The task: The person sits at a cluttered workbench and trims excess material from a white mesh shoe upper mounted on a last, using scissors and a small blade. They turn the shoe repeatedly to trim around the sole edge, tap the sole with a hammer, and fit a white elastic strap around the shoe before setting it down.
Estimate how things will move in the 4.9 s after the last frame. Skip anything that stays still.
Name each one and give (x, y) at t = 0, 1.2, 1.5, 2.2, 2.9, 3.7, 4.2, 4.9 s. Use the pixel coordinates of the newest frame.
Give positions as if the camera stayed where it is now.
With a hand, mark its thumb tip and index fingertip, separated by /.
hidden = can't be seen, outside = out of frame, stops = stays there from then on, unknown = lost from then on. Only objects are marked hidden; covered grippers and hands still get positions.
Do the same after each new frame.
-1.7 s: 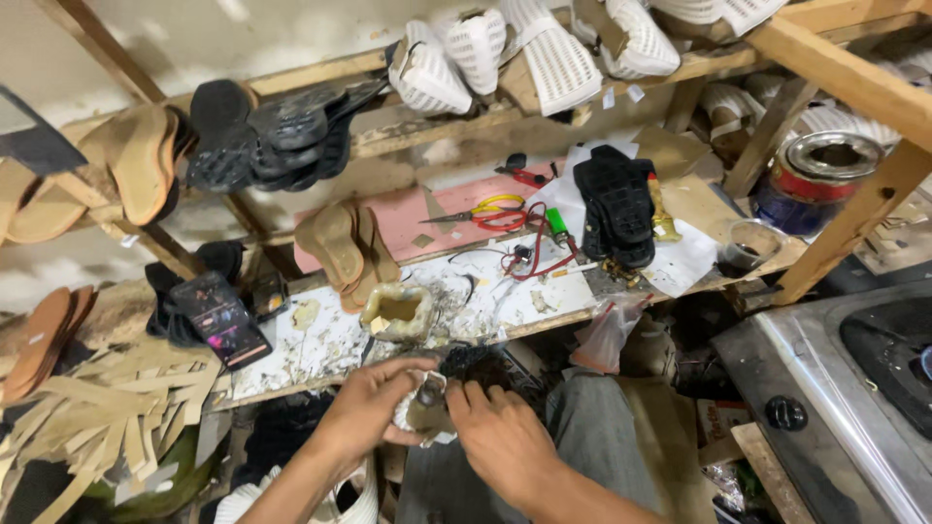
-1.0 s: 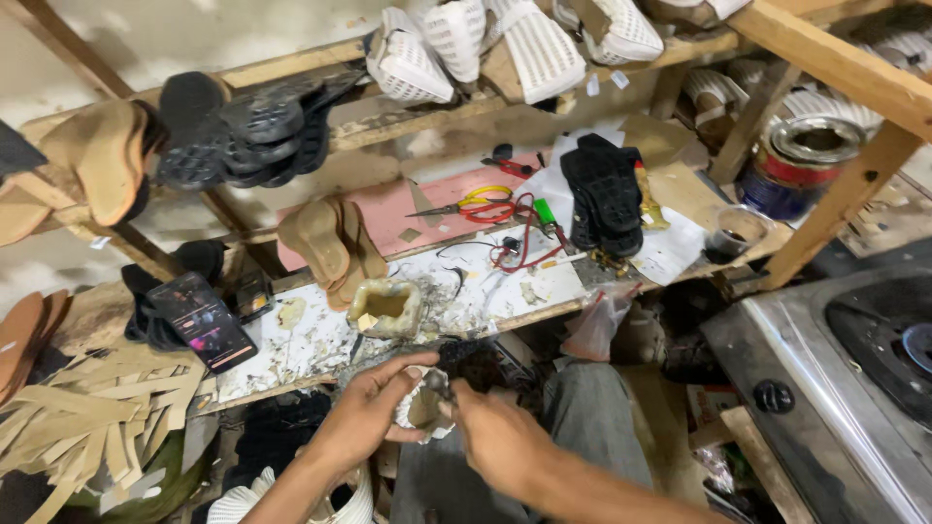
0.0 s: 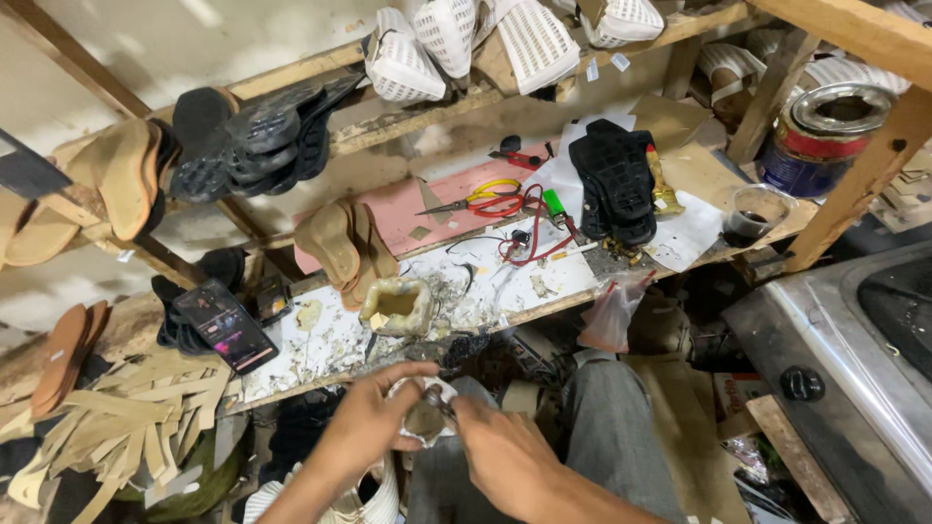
white mesh shoe on a last: (424, 412) (438, 414) (430, 420) (429, 413) (449, 414) (477, 409) stops
dark metal pincers: (443, 406) (433, 463) (443, 494) (445, 464) (444, 492) (473, 498) (483, 495) (484, 488)
left hand: (420, 381)/(437, 371) (405, 453)/(412, 419) (402, 466)/(405, 445) (393, 452)/(394, 420) (423, 474)/(425, 451) (446, 479)/(449, 454) (452, 484)/(454, 459) (456, 488)/(452, 453)
right hand: (473, 435)/(465, 417) (444, 481)/(448, 468) (477, 515)/(466, 503) (443, 474)/(442, 460) (483, 508)/(473, 490) (480, 516)/(485, 502) (477, 504)/outside (484, 508)/outside

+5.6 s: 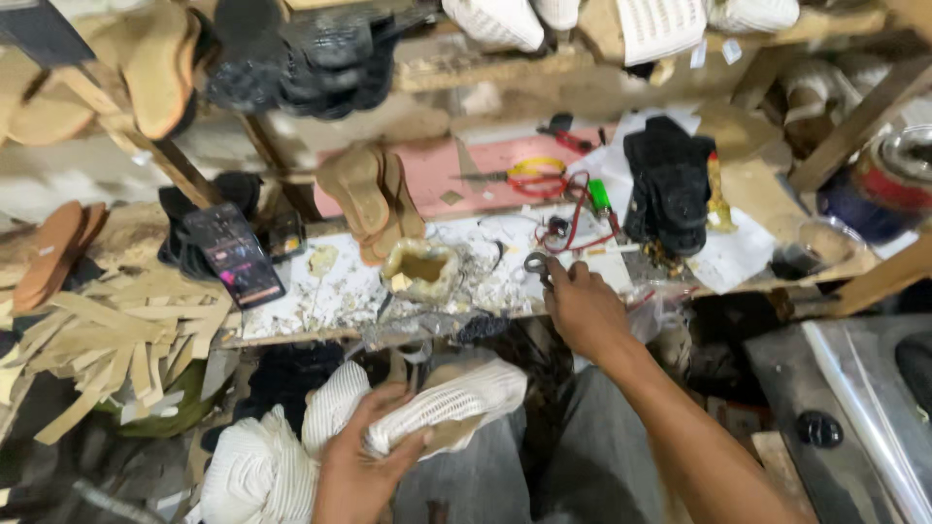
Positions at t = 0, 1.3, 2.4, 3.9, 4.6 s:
white mesh shoe on a last: (449, 408) (473, 375) (436, 373) (438, 381) (445, 382)
cobbler's hammer: (437, 512) hidden (568, 366) (572, 398) (549, 393)
left hand: (429, 425)/(405, 381) (469, 314)/(488, 298) (397, 305)/(409, 319) (401, 319)/(418, 322) (407, 317)/(418, 335)
right hand: (548, 296)/(554, 263) (492, 318)/(484, 311) (511, 401)/(505, 374) (519, 413)/(500, 424) (502, 399)/(497, 385)

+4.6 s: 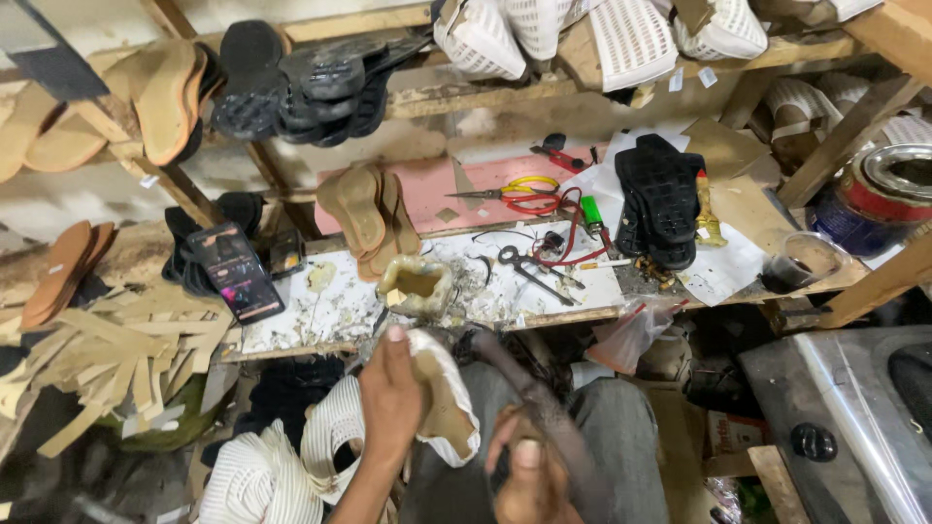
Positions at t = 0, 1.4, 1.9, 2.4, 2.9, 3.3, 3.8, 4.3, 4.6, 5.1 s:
white mesh shoe on a last: (441, 397) (510, 420) (497, 407) (556, 405) (563, 423) (418, 410) (439, 424) (444, 414) stops
left hand: (403, 333)/(415, 351) (414, 324)/(464, 314) (403, 328)/(444, 332) (515, 395)/(526, 370) (565, 420)/(525, 347) (397, 378)/(334, 352) (418, 382)/(368, 356) (445, 398)/(374, 348) (440, 400)/(372, 358) (447, 406)/(378, 357)
right hand: (496, 414)/(492, 400) (556, 443)/(568, 417) (552, 460)/(559, 407) (548, 421)/(549, 398) (576, 445)/(556, 413) (451, 433)/(461, 390) (463, 388)/(458, 392) (476, 399)/(466, 370) (474, 412)/(469, 376) (468, 431)/(471, 380)

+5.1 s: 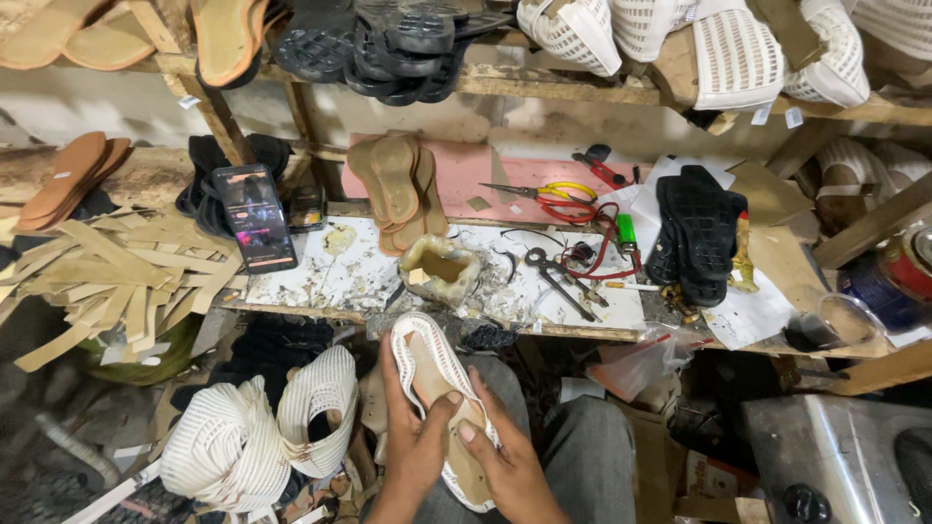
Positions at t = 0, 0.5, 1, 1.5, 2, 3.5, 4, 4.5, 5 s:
white mesh shoe on a last: (444, 410) (454, 405) (448, 405) (441, 407) (442, 401) (449, 407) (446, 403) (458, 398) (434, 402)
left hand: (450, 399)/(388, 337) (454, 389)/(401, 322) (451, 373)/(394, 321) (450, 373)/(394, 326) (453, 372)/(392, 329) (453, 378)/(390, 337) (416, 396)/(419, 356) (428, 425)/(435, 393) (403, 426)/(403, 405)
right hand: (464, 429)/(475, 377) (465, 443)/(484, 379) (499, 406)/(474, 385) (473, 420)/(472, 386) (470, 453)/(488, 407) (494, 411)/(478, 403) (489, 383)/(481, 375) (445, 426)/(442, 405) (447, 458)/(460, 410)

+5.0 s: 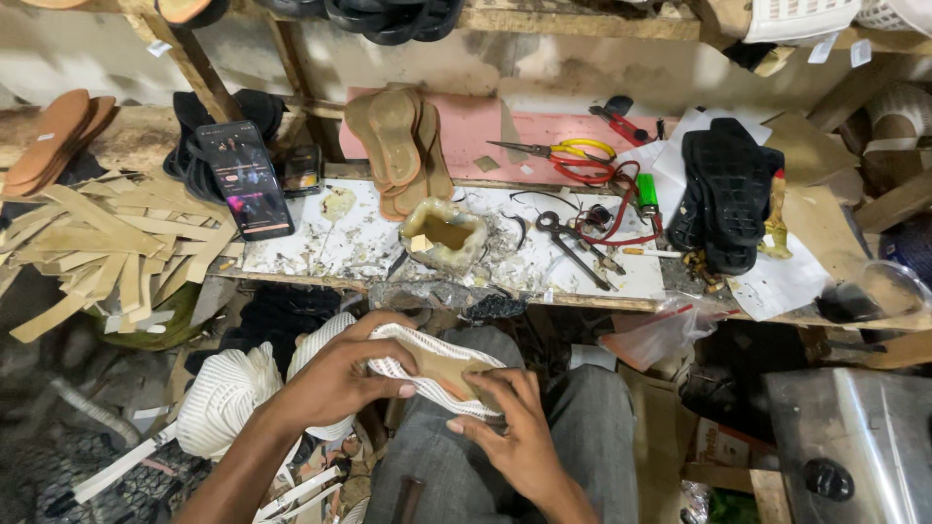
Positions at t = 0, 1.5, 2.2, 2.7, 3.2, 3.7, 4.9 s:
white mesh shoe on a last: (441, 371) (444, 372) (497, 392) (494, 379) (485, 374) (478, 390) (438, 360)
left hand: (409, 396)/(409, 374) (437, 379)/(418, 331) (489, 381)/(478, 320) (462, 343)/(459, 302) (461, 337)/(459, 304) (456, 360)/(447, 309) (456, 390)/(357, 312)
right hand: (454, 427)/(468, 379) (458, 389)/(463, 387) (499, 400)/(507, 368) (502, 385)/(516, 364) (491, 379)/(506, 364) (480, 357)/(485, 366) (475, 387)/(489, 341)

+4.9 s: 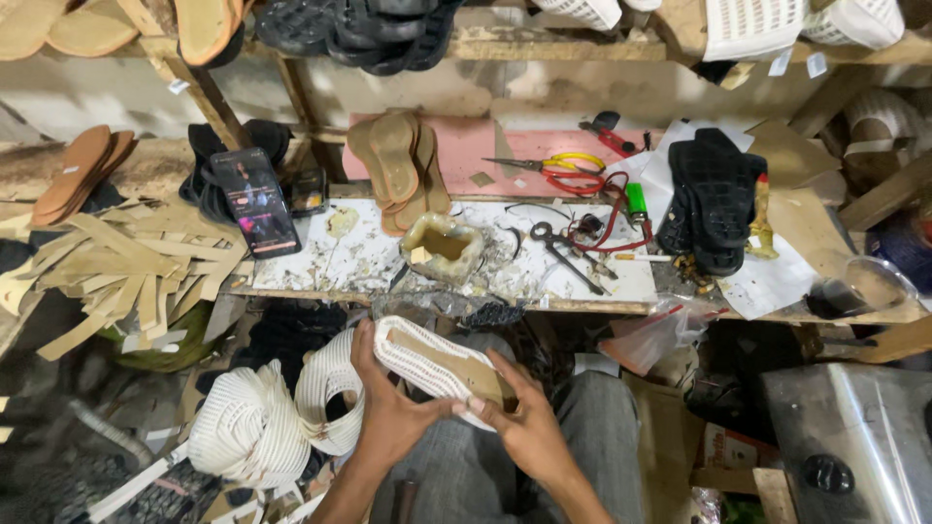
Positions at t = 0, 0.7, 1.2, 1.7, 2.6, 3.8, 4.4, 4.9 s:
white mesh shoe on a last: (441, 371) (436, 367) (783, 446) outside (444, 363) (454, 382) (459, 391) (460, 390)
left hand: (459, 400)/(362, 327) (407, 339)/(391, 319) (503, 362)/(520, 354) (504, 389)/(515, 374) (445, 377)/(441, 335) (435, 358)/(418, 315) (435, 366)/(424, 332) (410, 354)/(412, 315)
right hand: (478, 397)/(490, 352) (455, 418)/(475, 364) outside/(797, 487) outside (465, 377)/(472, 365) (483, 403)/(490, 368) (495, 428)/(503, 372) (477, 424)/(494, 369)

